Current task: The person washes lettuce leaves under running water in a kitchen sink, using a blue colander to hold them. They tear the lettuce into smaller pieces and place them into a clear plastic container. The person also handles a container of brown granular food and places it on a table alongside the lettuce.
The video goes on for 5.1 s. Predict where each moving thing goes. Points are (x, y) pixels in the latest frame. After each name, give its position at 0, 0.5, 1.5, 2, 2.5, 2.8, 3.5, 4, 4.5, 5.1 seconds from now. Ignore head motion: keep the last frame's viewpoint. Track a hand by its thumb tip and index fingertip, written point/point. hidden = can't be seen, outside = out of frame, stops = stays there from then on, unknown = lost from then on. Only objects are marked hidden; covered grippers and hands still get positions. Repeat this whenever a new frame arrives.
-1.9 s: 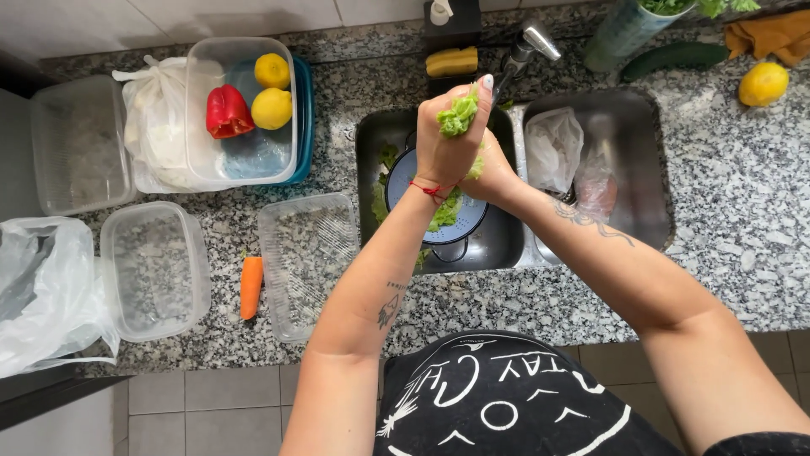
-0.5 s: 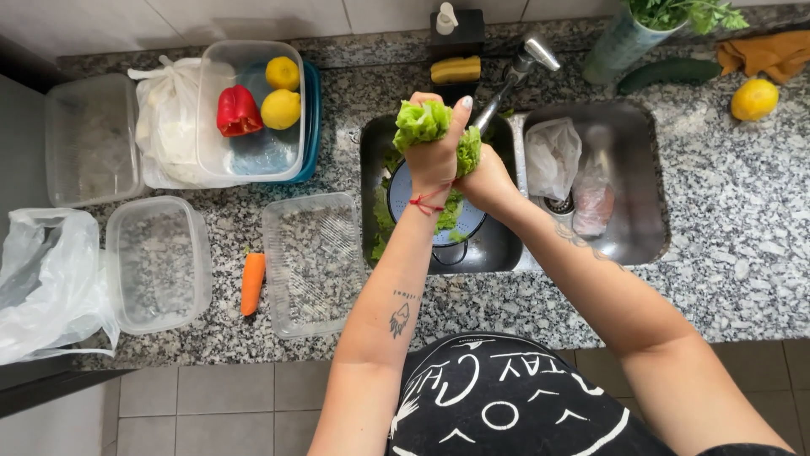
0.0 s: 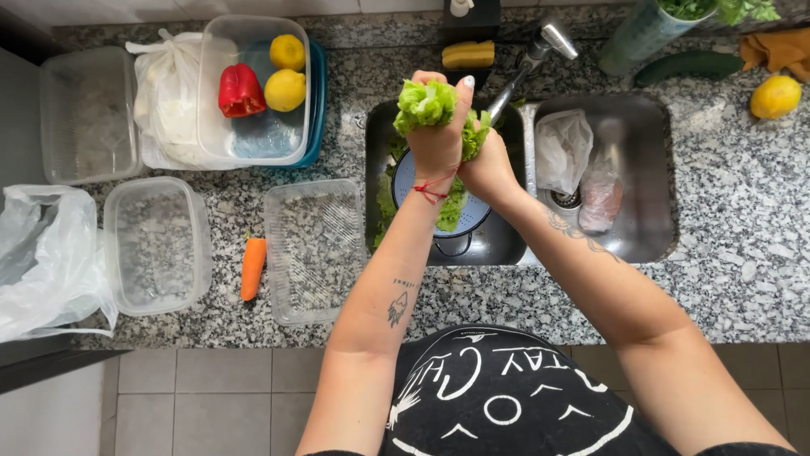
large bunch of green lettuce: (440, 119) (314, 222) (324, 241) (314, 251) stops
small handful of lettuce leaves: (451, 208) (451, 208) (451, 208) (437, 195) (445, 181) (446, 170) (433, 170) (433, 164) (446, 130) (468, 104)
left hand: (465, 83)/(447, 94) (339, 191)/(300, 179) (312, 267)/(282, 235) (348, 233)/(339, 220) (413, 206)/(400, 189) (455, 146)/(439, 135) (413, 147)/(432, 145) (418, 132)/(428, 128) (449, 82)/(454, 115) (487, 76)/(486, 130)
right hand: (410, 195)/(423, 112) (430, 198)/(431, 176) (378, 242)/(358, 228) (451, 227)/(428, 176) (444, 192)/(441, 175) (441, 188)/(449, 164) (445, 187)/(451, 169) (450, 202)/(446, 183) (483, 159)/(508, 135) (473, 200)/(455, 149)

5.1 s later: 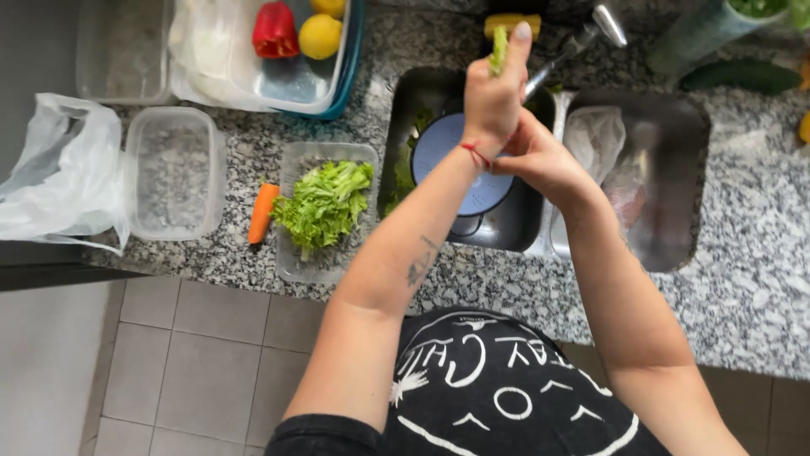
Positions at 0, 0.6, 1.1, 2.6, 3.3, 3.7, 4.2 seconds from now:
small handful of lettuce leaves: (501, 61) (512, 116) (485, 49) hidden hidden hidden hidden
broad lettuce leaf: hidden hidden hidden hidden hidden (447, 165) (497, 160)
left hand: (527, 32)/(515, 92) (541, 108)/(516, 133) (498, 21)/(492, 86) (308, 213)/(299, 181) (249, 234)/(240, 212) (389, 182)/(377, 156) (485, 153)/(483, 142)
right hand: (489, 167)/(480, 113) (461, 171)/(459, 152) (483, 116)/(495, 120) (381, 225)/(365, 201) (401, 203)/(398, 181) (461, 183)/(461, 172) (513, 186)/(536, 150)

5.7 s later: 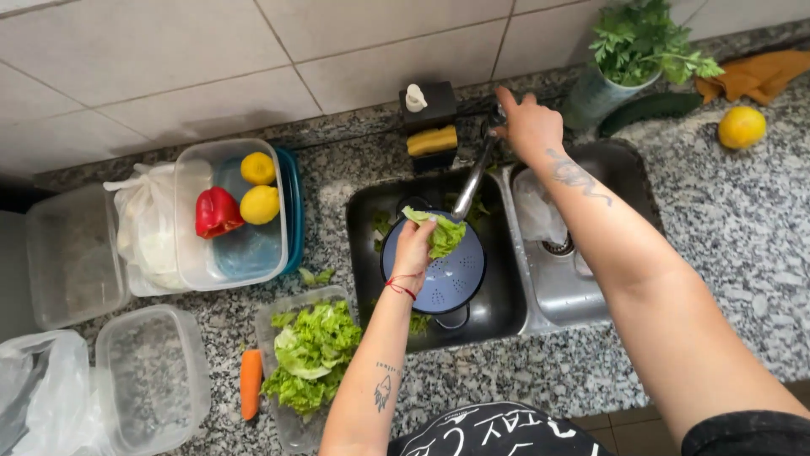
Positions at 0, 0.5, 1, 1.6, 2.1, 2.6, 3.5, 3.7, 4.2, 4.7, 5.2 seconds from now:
broad lettuce leaf: (439, 232) (451, 223) (463, 238) (446, 258) (438, 257) (407, 272) (335, 306) hidden hidden hidden hidden
left hand: (434, 219)/(433, 218) (447, 213)/(446, 220) (459, 231)/(463, 227) (462, 258)/(459, 248) (444, 244)/(461, 253) (462, 265)/(482, 299) (347, 307)/(350, 294) (290, 337)/(299, 315) (320, 441)/(297, 394) (279, 375)/(278, 364) (298, 396)/(302, 394)
right hand: (494, 128)/(500, 90) (503, 123)/(504, 94) (503, 122)/(504, 92) (468, 259)/(458, 249) (479, 305)/(475, 300) (502, 338)/(496, 331) (457, 343)/(449, 337) (381, 352)/(373, 344) (330, 365)/(300, 332) (334, 359)/(318, 353) (321, 386)/(323, 384)

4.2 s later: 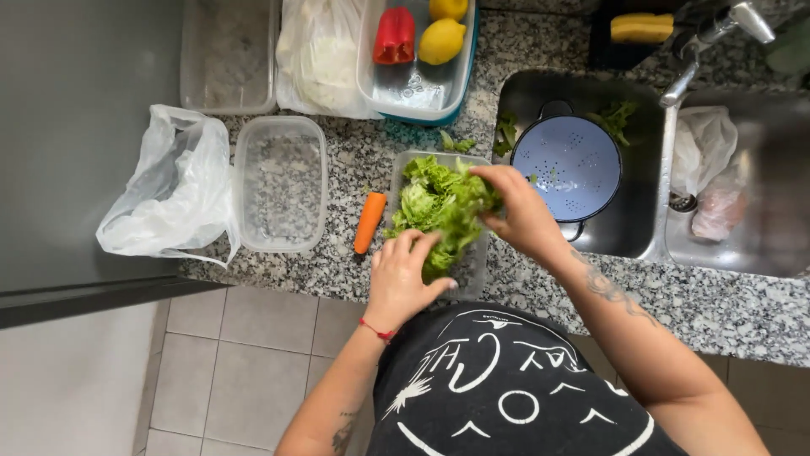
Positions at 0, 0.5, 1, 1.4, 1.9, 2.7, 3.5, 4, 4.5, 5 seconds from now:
left hand: (448, 286)/(438, 237) (417, 219)/(419, 208) (426, 246)/(431, 245) (429, 261)/(424, 242) (396, 214)/(378, 192) (442, 263)/(447, 232) (416, 222)/(409, 211) (418, 247)/(410, 220) (415, 238)/(439, 203) (480, 233)/(487, 211)
right hand: (485, 216)/(471, 172) (474, 220)/(462, 209) (444, 246)/(449, 243) (444, 247)/(453, 245) (550, 184)/(544, 182) (472, 229)/(453, 195) (441, 213)/(428, 193) (461, 234)/(457, 214) (481, 259)/(473, 237) (571, 214)/(573, 221)

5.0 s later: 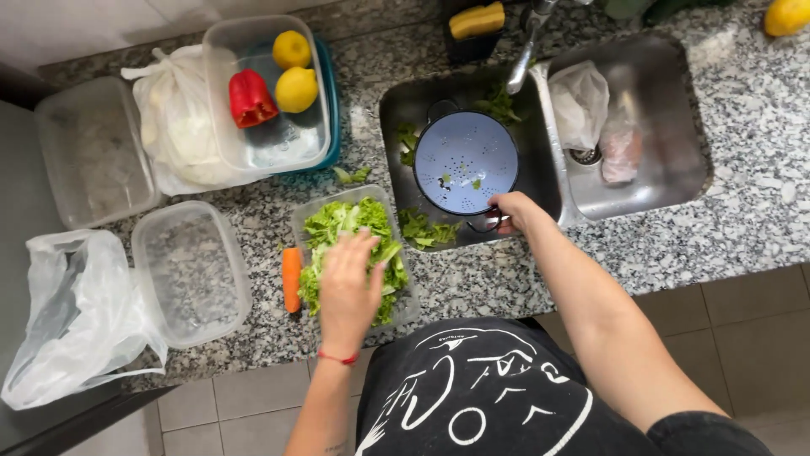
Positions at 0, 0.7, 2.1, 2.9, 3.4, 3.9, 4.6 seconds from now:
small narrow lettuce leaf: (408, 143) (408, 143) (426, 127) (451, 136) (525, 167) (497, 171) hidden
blue colander: (466, 163) (523, 161) (639, 159) (473, 171) (491, 154) (491, 154) (472, 159)
left hand: (382, 264)/(381, 242) (508, 218)/(494, 207) (415, 120)/(417, 118) (445, 129)/(443, 120) (522, 149)/(523, 146) (492, 164)/(489, 180) (439, 211)/(433, 193)
right hand: (489, 202)/(494, 207) (576, 148)/(591, 160) (711, 160)/(697, 183) (516, 175)/(525, 180) (531, 142)/(532, 129) (553, 206)/(552, 186) (508, 180)/(511, 184)

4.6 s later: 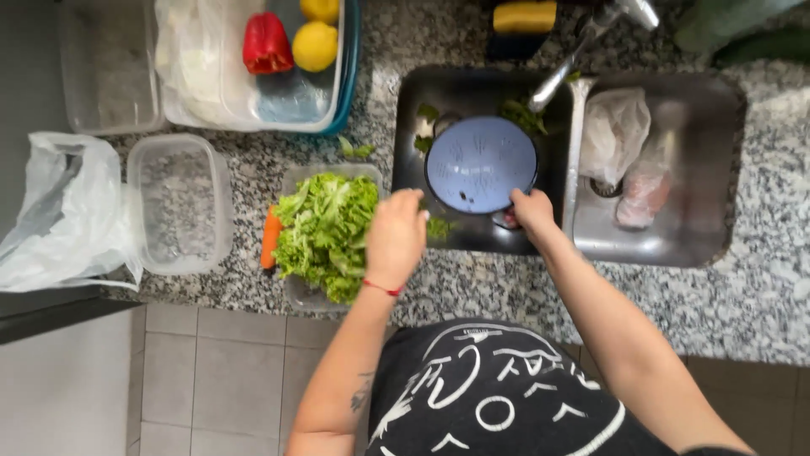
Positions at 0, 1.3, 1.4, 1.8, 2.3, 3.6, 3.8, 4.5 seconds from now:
blue colander: (481, 165) (674, 210) (675, 213) (695, 217) (665, 197) (648, 192) (659, 201) (660, 204)
clump of lettuce scraps: (523, 117) (498, 220) (508, 195) stops
left hand: (424, 214)/(423, 194) (488, 249)/(500, 232) (535, 182)/(531, 180) (562, 92)/(554, 93) (458, 166)/(462, 164) (453, 171)/(455, 175) (466, 174)/(469, 172) (468, 172)/(467, 168)
right hand: (512, 196)/(516, 200) (702, 278)/(703, 289) (700, 281)/(701, 290) (716, 287)/(723, 302) (693, 266)/(688, 271) (679, 254)/(679, 260) (690, 265)/(694, 272) (688, 268)/(692, 275)

